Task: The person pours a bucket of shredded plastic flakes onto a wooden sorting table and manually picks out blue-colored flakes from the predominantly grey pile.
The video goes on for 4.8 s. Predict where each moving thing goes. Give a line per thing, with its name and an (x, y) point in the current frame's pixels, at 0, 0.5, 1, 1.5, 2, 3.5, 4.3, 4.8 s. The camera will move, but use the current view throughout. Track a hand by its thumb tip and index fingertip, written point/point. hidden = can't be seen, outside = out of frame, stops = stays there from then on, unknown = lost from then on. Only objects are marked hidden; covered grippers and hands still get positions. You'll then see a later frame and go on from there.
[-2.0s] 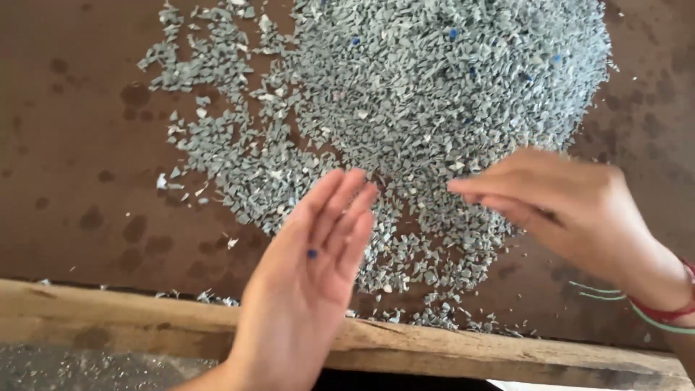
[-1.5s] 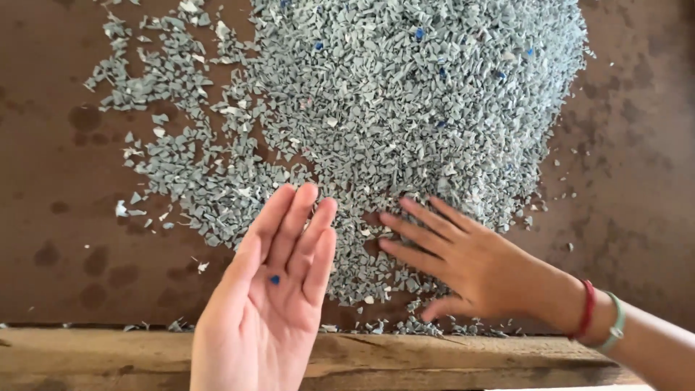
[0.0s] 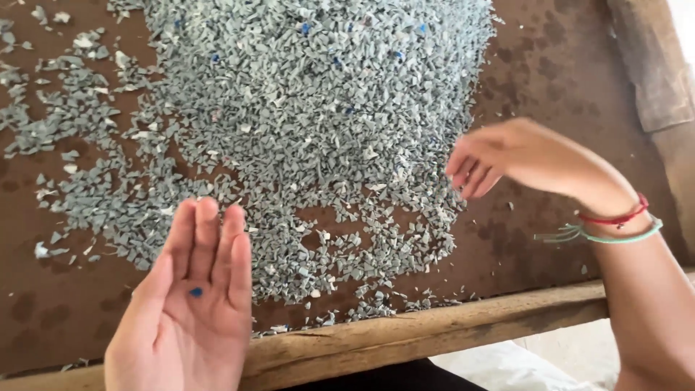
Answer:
blue plastic flake: (195, 292) (193, 292) (191, 297) (190, 284) (173, 292) (175, 303) (295, 274) (172, 283)
blue plastic flake: hidden hidden hidden hidden hidden (470, 122) (306, 281) (184, 285)
left hand: (164, 257)/(193, 203) (161, 259)/(186, 206) (157, 265)/(181, 210) (151, 250)/(179, 200) (129, 262)/(151, 204) (137, 266)/(155, 227) (274, 240)/(326, 210) (138, 255)/(181, 200)
right hand: (461, 155)/(450, 178) (444, 143)/(440, 170) (455, 128)/(451, 160) (473, 104)/(471, 146) (496, 86)/(486, 127) (481, 125)/(472, 121) (358, 251)/(334, 241) (382, 257)/(350, 192)

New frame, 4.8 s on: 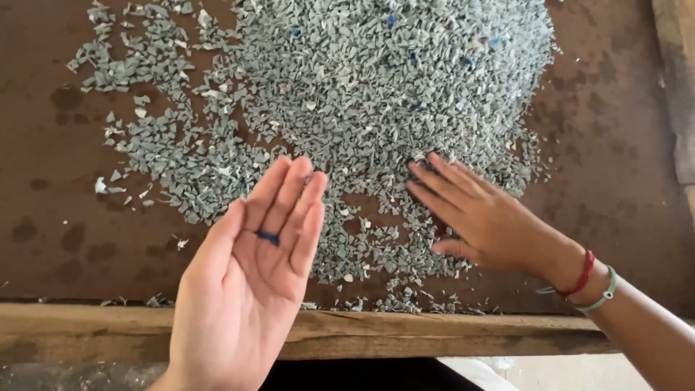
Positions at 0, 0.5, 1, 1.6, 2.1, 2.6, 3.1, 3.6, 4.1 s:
blue plastic flake: (263, 236) (257, 237) (262, 235) (261, 232) (270, 238) (276, 246) (300, 241) (258, 242) (251, 243)
blue plastic flake: (274, 240) (268, 241) (273, 239) (272, 237) (282, 243) (288, 250) (305, 234) (262, 233) (255, 234)
left hand: (237, 203)/(285, 158) (229, 206)/(278, 166) (232, 205)/(283, 164) (231, 203)/(280, 163) (241, 208)/(290, 167) (249, 216)/(299, 172) (264, 206)/(318, 153) (218, 210)/(268, 160) (210, 211)/(259, 159)
right hand: (430, 254)/(407, 187) (474, 304)/(435, 237) (463, 227)/(453, 223) (450, 231)/(440, 224) (489, 200)/(479, 195) (489, 195)/(477, 187) (400, 176)/(384, 173) (382, 168)/(379, 150) (390, 161)/(384, 151)

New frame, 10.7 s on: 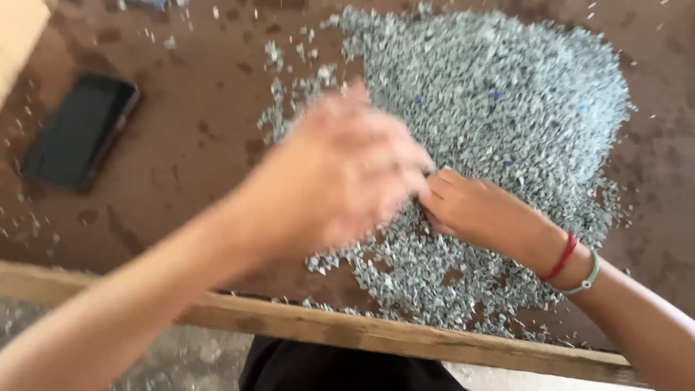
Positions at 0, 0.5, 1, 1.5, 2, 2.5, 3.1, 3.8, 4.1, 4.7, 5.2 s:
small dark blue plastic flake: hidden hidden (441, 175) (393, 198) (315, 236) (317, 226) (398, 233) (380, 254) (378, 255) (472, 267) (492, 268)
right hand: (429, 216)/(426, 199) (442, 189)/(441, 189) (449, 180)/(454, 185) (413, 232)/(414, 233) (493, 188)/(437, 175) (431, 304)/(386, 237) (597, 220)/(540, 207) (514, 216)/(513, 204) (514, 216)/(516, 208) (546, 223)/(550, 225) (535, 270)/(533, 261)

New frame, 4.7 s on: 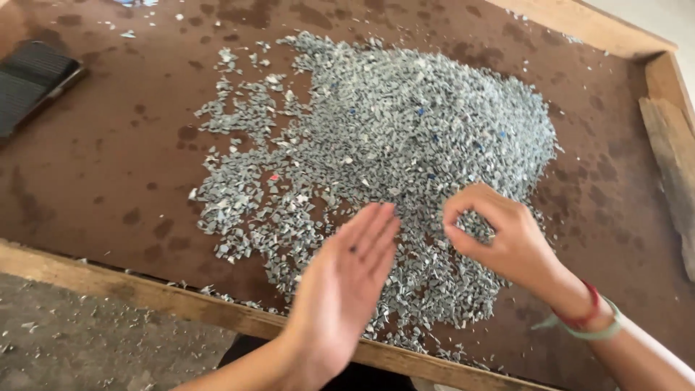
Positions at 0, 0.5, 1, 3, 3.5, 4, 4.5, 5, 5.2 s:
small dark blue plastic flake: (352, 250) (384, 263) (271, 212) hidden hidden hidden hidden hidden hidden
small blue plastic flake: hidden (405, 265) (294, 205) hidden hidden hidden hidden hidden hidden
left hand: (350, 221)/(377, 203) (383, 239)/(413, 223) (278, 192)/(298, 171) outside outside (241, 57)/(269, 59) (452, 311)/(486, 289) (390, 305)/(433, 268) (362, 286)/(406, 261)
right hand: (446, 226)/(448, 228) (422, 265)/(422, 257) (481, 240)/(473, 241) unknown

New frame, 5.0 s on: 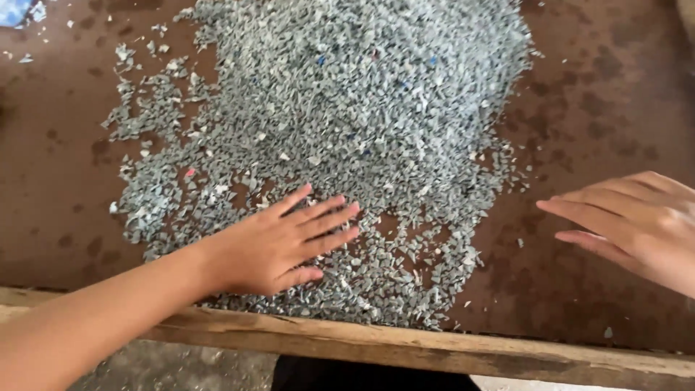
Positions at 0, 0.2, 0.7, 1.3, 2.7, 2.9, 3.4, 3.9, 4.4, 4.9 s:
left hand: (326, 282)/(361, 237) (289, 268)/(329, 236) (293, 211)/(346, 192) (358, 295)/(399, 258) (451, 294)/(493, 251) (390, 201)/(459, 180) (318, 298)/(360, 275) (297, 264)/(322, 240) (281, 248)/(302, 216) (278, 252)/(298, 222)
right hand: (563, 240)/(543, 204) (536, 236)/(513, 203) (596, 188)/(580, 205) (639, 166)/(601, 177) (565, 138)/(538, 150) (508, 187)/(502, 173) (473, 192)/(473, 185) (504, 161)/(510, 174) (506, 152)/(515, 150) (511, 156)/(511, 144)

